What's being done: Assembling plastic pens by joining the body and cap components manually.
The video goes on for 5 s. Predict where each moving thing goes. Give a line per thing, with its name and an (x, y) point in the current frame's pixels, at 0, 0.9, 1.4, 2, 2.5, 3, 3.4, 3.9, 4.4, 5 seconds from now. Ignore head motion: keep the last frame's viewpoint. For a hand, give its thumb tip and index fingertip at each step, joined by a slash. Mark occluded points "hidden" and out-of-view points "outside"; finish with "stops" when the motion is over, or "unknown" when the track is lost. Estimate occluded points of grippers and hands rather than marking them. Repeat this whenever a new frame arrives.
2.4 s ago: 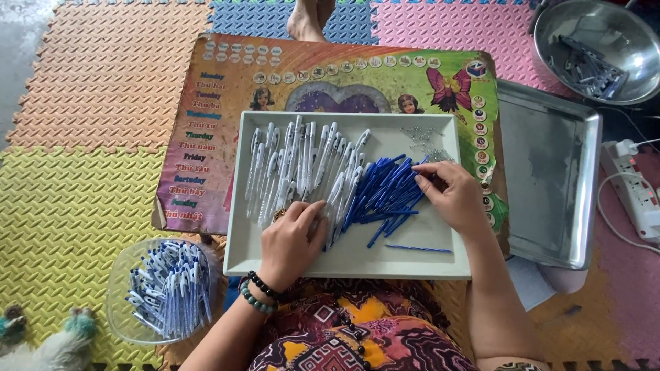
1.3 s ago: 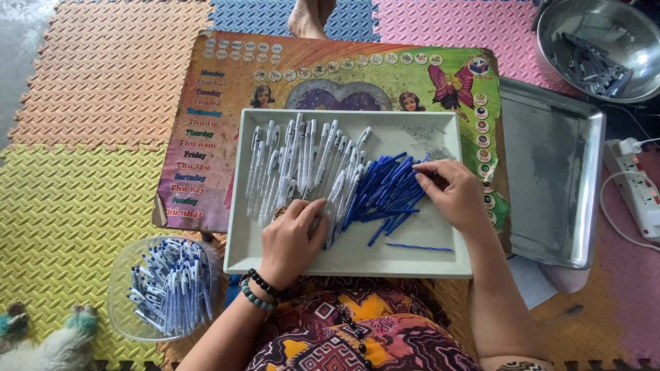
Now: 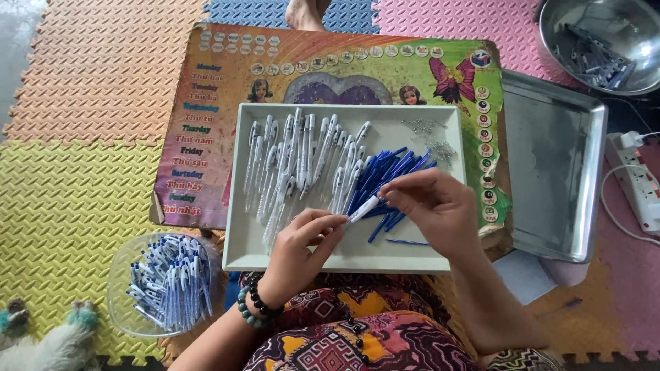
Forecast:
white and clear pen barrel: (356, 214) (320, 200) (325, 201) (335, 205) (338, 210) (330, 207) (331, 205) (338, 209) stops
thin blue ink refill: (410, 243) (410, 243) (411, 243) (372, 187) (361, 194) hidden hidden hidden hidden hidden
blue plastic pen tube: hidden hidden hidden hidden hidden hidden (401, 195) (377, 171) (366, 185) (368, 189)
left hand: (340, 230)/(346, 217) (313, 216)/(319, 198) (317, 220)/(321, 199) (322, 223)/(331, 204) (325, 226)/(335, 207) (318, 224)/(327, 204) (318, 223)/(326, 205) (323, 226)/(332, 208) (323, 226)/(333, 207) (321, 220)/(331, 208)
right hand: (386, 196)/(391, 184) (419, 234)/(417, 226) (414, 246)/(418, 238) (385, 189)/(381, 182) (394, 174)/(383, 175) (389, 175)/(385, 163) (396, 200)/(395, 190) (378, 179)/(383, 158) (375, 182)/(372, 171) (380, 184)/(372, 177)

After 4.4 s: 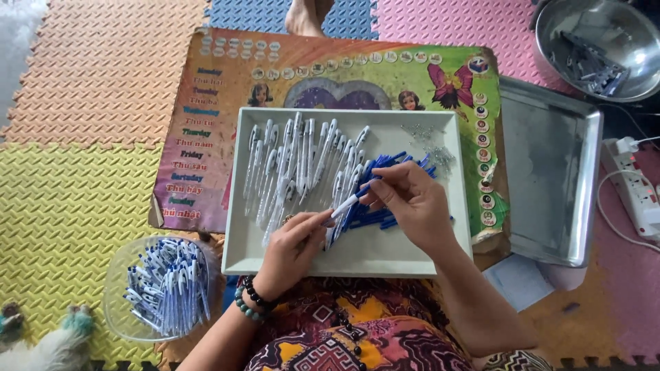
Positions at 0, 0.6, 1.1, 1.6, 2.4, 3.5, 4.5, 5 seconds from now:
left hand: (323, 229)/(333, 210) (321, 223)/(331, 211) (322, 223)/(331, 211) (323, 225)/(331, 213) (181, 307)/(179, 310) (305, 172)/(293, 170) (326, 219)/(334, 206) (329, 224)/(339, 212)
right hand: (376, 185)/(373, 175) (380, 187)/(373, 181) (367, 198)/(361, 193) (370, 199)/(361, 190) (432, 206)/(430, 199) (444, 170)/(437, 163) (384, 183)/(379, 175) (382, 198)/(370, 192)

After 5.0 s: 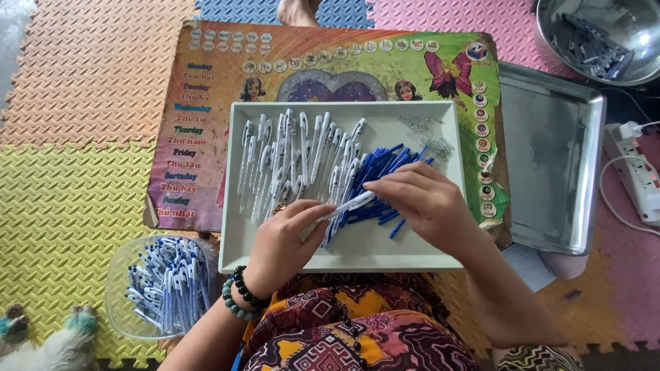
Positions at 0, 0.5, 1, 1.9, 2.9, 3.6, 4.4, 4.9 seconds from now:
white and clear pen barrel: (345, 207) (304, 197) (321, 192) (342, 205) (331, 198) stops
left hand: (326, 220)/(335, 208) (301, 212)/(317, 197) (308, 220)/(313, 195) (318, 223)/(332, 204) (314, 220)/(323, 198) stops
right hand: (379, 193)/(366, 187) (410, 217)/(408, 214) (404, 179)/(405, 180) (393, 168)/(380, 170) (387, 187)/(389, 182) (376, 172)/(380, 152) (378, 171)/(376, 142) (372, 182)/(363, 174)

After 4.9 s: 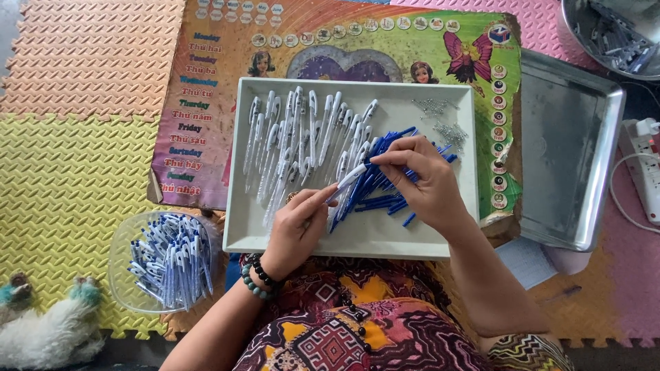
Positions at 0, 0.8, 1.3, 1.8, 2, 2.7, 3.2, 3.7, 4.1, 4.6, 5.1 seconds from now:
white and clear pen barrel: hidden hidden hidden hidden hidden hidden hidden (285, 184) (345, 200) (347, 202) (328, 189)
left hand: (323, 206)/(335, 185) (329, 207)/(340, 191) (328, 207)/(338, 190) (330, 207)/(339, 191) (320, 210)/(330, 193) (168, 285)/(164, 283) (253, 187)/(246, 180) (280, 199)/(281, 186) (333, 216)/(338, 200) (333, 215)/(340, 200) (317, 203)/(326, 176)
right hand: (385, 166)/(376, 158) (393, 161)/(390, 150) (383, 170)/(379, 162) (380, 174)/(377, 168) (394, 169)/(389, 153) (442, 161)/(447, 151) (434, 165)/(439, 161) (431, 161)/(430, 157) (374, 184)/(370, 178) (377, 189)/(366, 184) (414, 168)/(415, 165)

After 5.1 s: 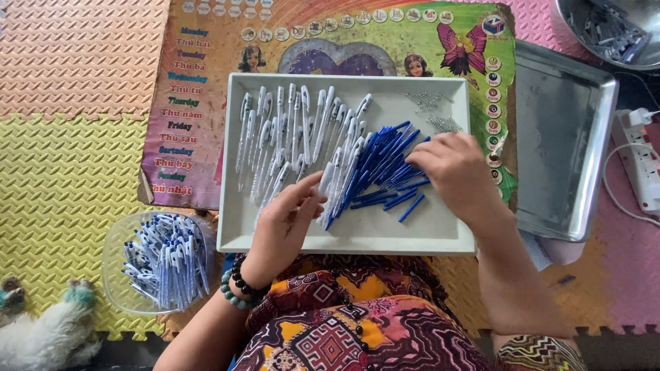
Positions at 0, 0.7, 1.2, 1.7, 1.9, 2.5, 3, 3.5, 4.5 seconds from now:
white and clear pen barrel: (323, 185) (324, 187) (332, 190) (341, 192) (340, 194) (321, 187) (340, 195) (342, 201) (339, 195)
thin blue ink refill: hidden (408, 166) (365, 171) hidden hidden hidden hidden hidden hidden
blue plastic pen tube: (411, 207) (411, 207) (411, 207) (411, 207) (408, 210) (401, 215) (364, 182) (366, 188) (365, 173)
left hand: (312, 200)/(320, 173) (308, 201)/(319, 182) (315, 203)/(327, 186) (321, 206)/(334, 192) (322, 205)/(336, 191) (308, 202)/(322, 184) (321, 209)/(334, 193) stops
right hand: (409, 162)/(410, 160) (407, 164)/(409, 162) (377, 167)/(371, 160) (373, 170)/(361, 170) (360, 186)/(339, 181) (405, 209)/(408, 207) (374, 182)/(369, 175) (370, 184)/(364, 177) (377, 161)/(377, 156)

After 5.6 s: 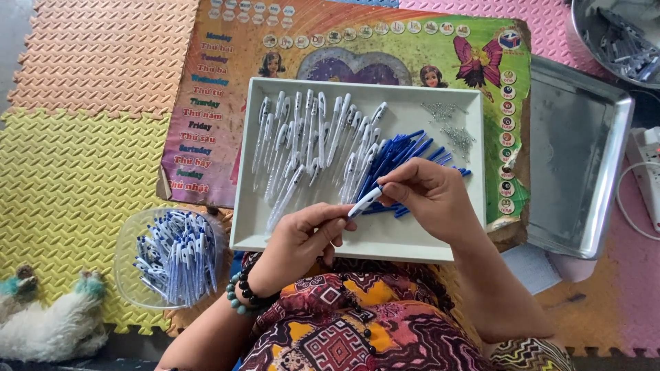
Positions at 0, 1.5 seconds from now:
left hand: (340, 222)/(352, 208) (347, 231)/(360, 219)
right hand: (386, 186)/(381, 183) (379, 186)/(391, 203)

